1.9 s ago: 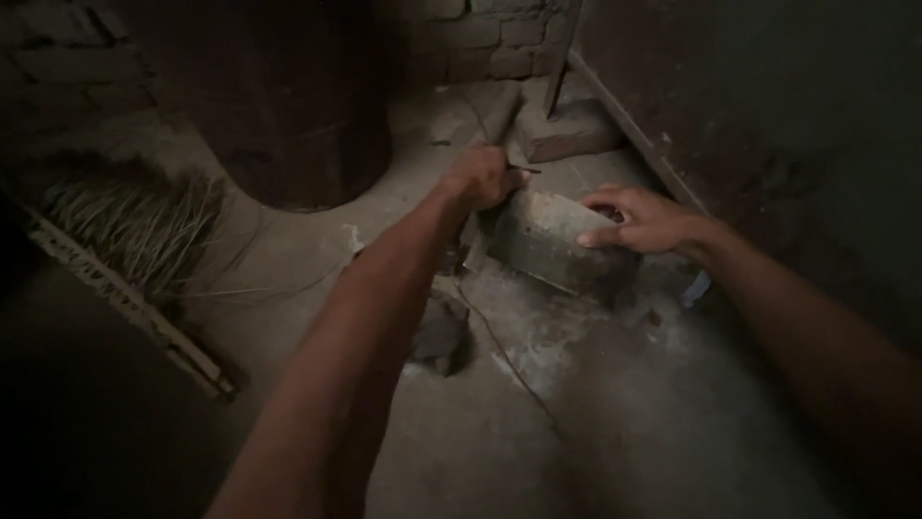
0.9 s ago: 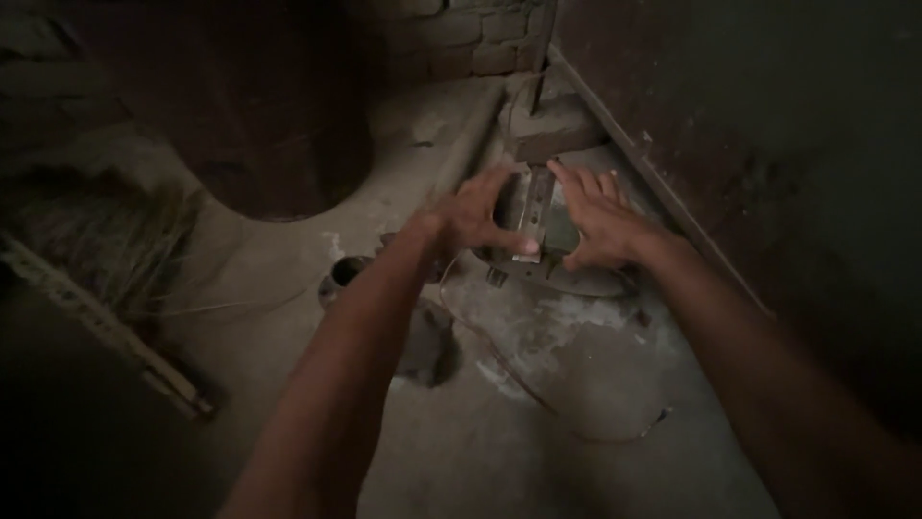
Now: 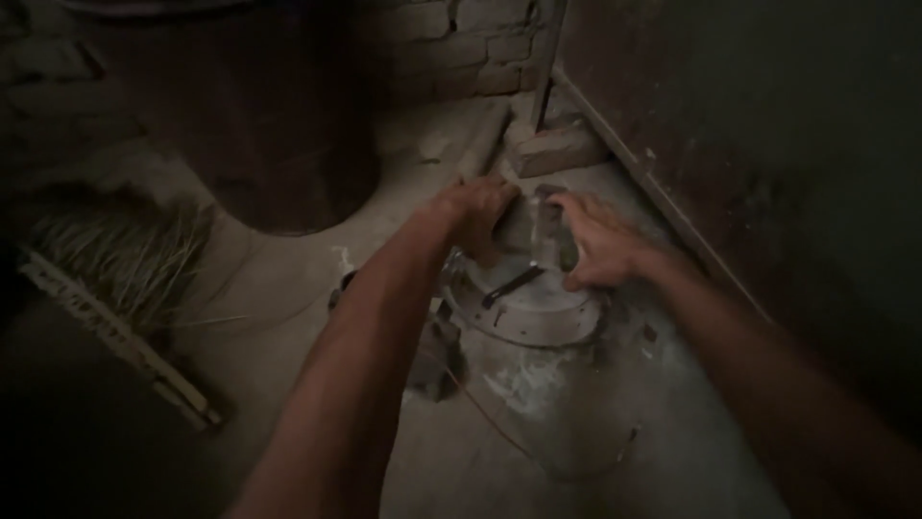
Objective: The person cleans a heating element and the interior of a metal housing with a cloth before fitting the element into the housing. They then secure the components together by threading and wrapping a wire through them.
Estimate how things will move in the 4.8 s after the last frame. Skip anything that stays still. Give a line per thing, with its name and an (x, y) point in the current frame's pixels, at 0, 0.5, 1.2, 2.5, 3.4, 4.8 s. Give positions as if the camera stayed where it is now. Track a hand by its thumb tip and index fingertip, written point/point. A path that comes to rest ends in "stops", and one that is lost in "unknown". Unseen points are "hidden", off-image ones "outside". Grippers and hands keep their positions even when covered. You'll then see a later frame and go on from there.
round metal housing: (530, 274) (523, 274) (514, 289) (517, 296) (522, 295) (528, 290)
gray cloth: (438, 358) (438, 358) (397, 376) (474, 287) (538, 237) (454, 280)
left hand: (484, 266)/(516, 193) (483, 264)/(490, 193) (434, 317)/(430, 314) (488, 238)/(493, 213) (525, 234)/(535, 206) (492, 179)/(475, 169)
right hand: (566, 287)/(549, 198) (564, 284)/(528, 194) (555, 293)/(525, 211) (543, 313)/(533, 212) (541, 312)/(540, 228) (554, 302)/(561, 225)

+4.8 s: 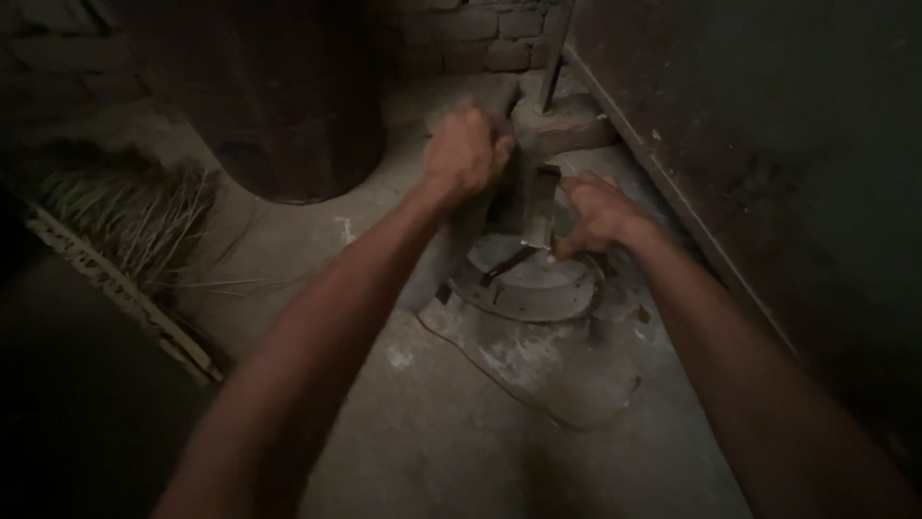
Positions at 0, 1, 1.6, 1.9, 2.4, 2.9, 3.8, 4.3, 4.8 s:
gray cloth: (464, 231) (495, 230) (494, 236) (462, 240) (488, 249) (478, 271) (523, 247) (491, 293) (493, 251)
left hand: (502, 141)/(485, 131) (523, 184)/(541, 172) (517, 180)/(539, 169) (486, 170)/(519, 156) (511, 204)/(532, 209) (524, 232)/(545, 221) (501, 262)/(521, 217) (507, 258)/(526, 243) (493, 252)/(510, 218)
right hand: (558, 264)/(568, 190) (555, 266)/(562, 197) (553, 264)/(566, 196) (556, 265)/(564, 189) (556, 265)/(563, 184) (572, 237)/(560, 199) (563, 257)/(555, 191) (565, 255)/(561, 186) (552, 187)/(556, 174)

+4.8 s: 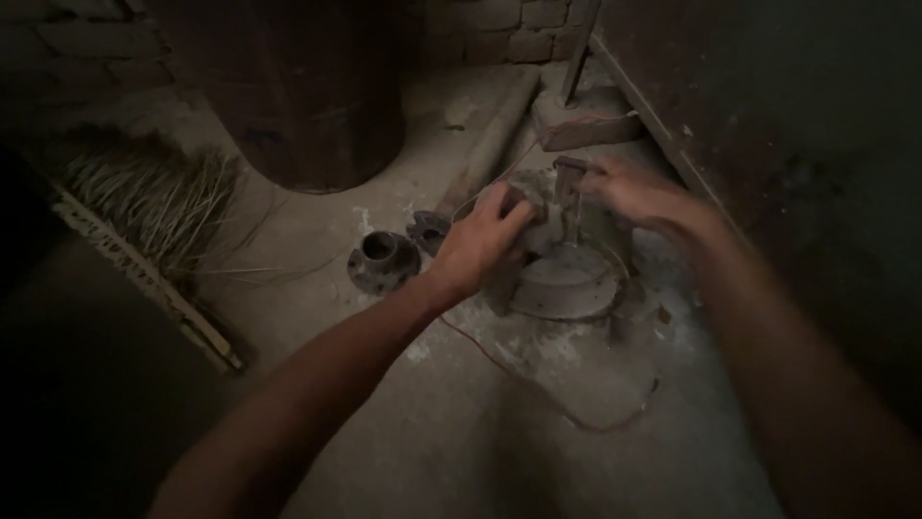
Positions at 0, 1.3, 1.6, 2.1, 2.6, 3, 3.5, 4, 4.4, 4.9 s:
round metal housing: (566, 248) (554, 262) (547, 252) (543, 254) (545, 250) (540, 241) (534, 242) (530, 242) (541, 250) (542, 246)
gray cloth: (516, 248) (529, 232) (492, 260) (480, 248) (505, 256) (526, 275) (525, 275) (528, 270) (512, 297) (498, 302)
left hand: (516, 248)/(535, 214) (524, 246)/(537, 197) (470, 252)/(471, 208) (454, 250)/(459, 215) (495, 293)/(502, 253) (531, 278)/(534, 242) (519, 275)/(516, 259) (528, 302)/(541, 277) (502, 229)/(523, 208) (510, 234)/(514, 210)
right hand: (579, 184)/(582, 171) (570, 201)/(549, 179) (556, 196)/(548, 179) (553, 197)/(546, 180) (554, 189)/(552, 185) (581, 199)/(565, 185) (572, 200)/(553, 191) (580, 206)/(554, 193) (596, 215)/(587, 197) (524, 328)/(502, 287)

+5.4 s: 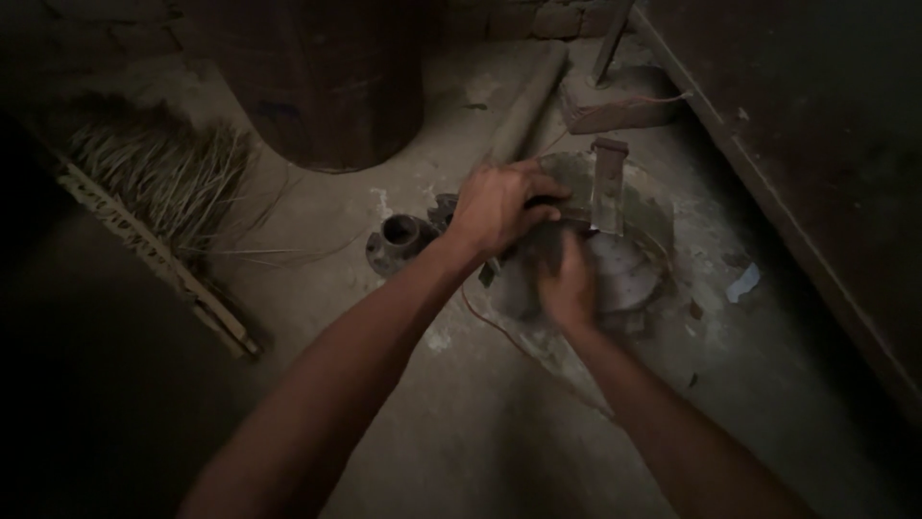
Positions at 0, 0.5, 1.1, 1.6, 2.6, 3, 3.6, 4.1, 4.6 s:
gray cloth: (524, 277) (519, 293) (516, 301) (527, 300) (508, 348) (511, 337) (522, 351) (545, 329) (556, 308)
right hand: (547, 250)/(566, 224) (523, 293)/(516, 250) (553, 300)/(556, 294) (547, 295)/(530, 264) (510, 307)/(500, 278) (472, 283)/(476, 262) (541, 308)/(518, 284) (554, 308)/(556, 290) (569, 301)/(566, 286)

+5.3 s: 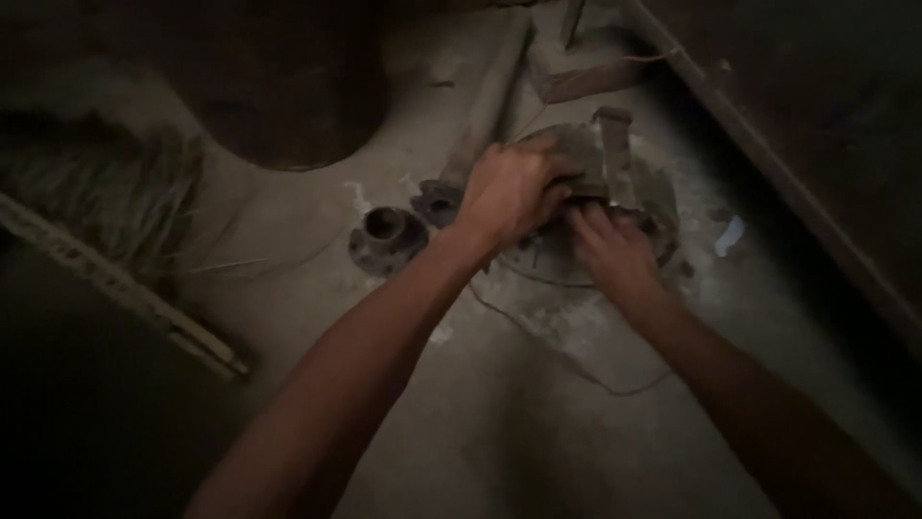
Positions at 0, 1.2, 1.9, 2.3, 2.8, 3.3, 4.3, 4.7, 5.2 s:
gray cloth: (612, 231) (592, 252) (547, 284) (513, 293) (558, 301) (597, 241) (581, 240) (619, 235) (623, 234)
right hand: (581, 255)/(580, 240) (568, 292)/(562, 256) (557, 279)/(560, 269) (544, 290)/(536, 260) (569, 277)/(569, 254) (620, 256)/(603, 239) (573, 248)/(579, 247) (605, 274)/(606, 267) (611, 275)/(610, 260)

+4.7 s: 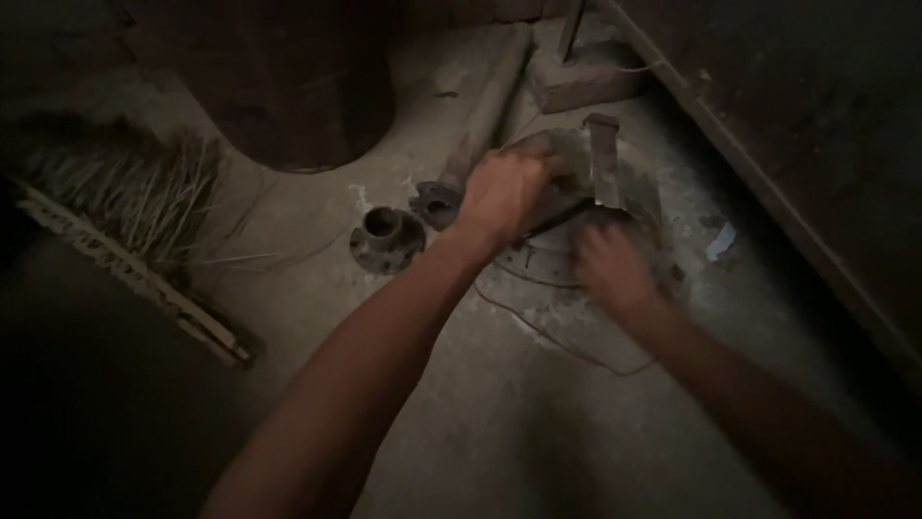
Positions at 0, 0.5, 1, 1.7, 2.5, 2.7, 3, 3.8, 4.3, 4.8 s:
gray cloth: (605, 231) (607, 229) (611, 226) (529, 275) (593, 207) (601, 246) (620, 220) (590, 294) (596, 340) (574, 324)
left hand: (540, 190)/(557, 171) (538, 184)/(558, 167) (550, 183)/(558, 170) (537, 185)/(556, 170) (527, 182)/(543, 166) (530, 181)/(542, 164) (524, 178)/(538, 167) (533, 188)/(535, 175) (533, 186)/(546, 169) (526, 183)/(546, 166)
right hand: (591, 269)/(593, 262) (596, 269)/(596, 254) (589, 262)/(590, 252) (548, 295)/(547, 263) (642, 227)/(640, 192) (629, 268)/(618, 242) (630, 241)/(616, 224) (626, 309)/(606, 286) (592, 322)/(570, 304) (589, 339)/(567, 320)

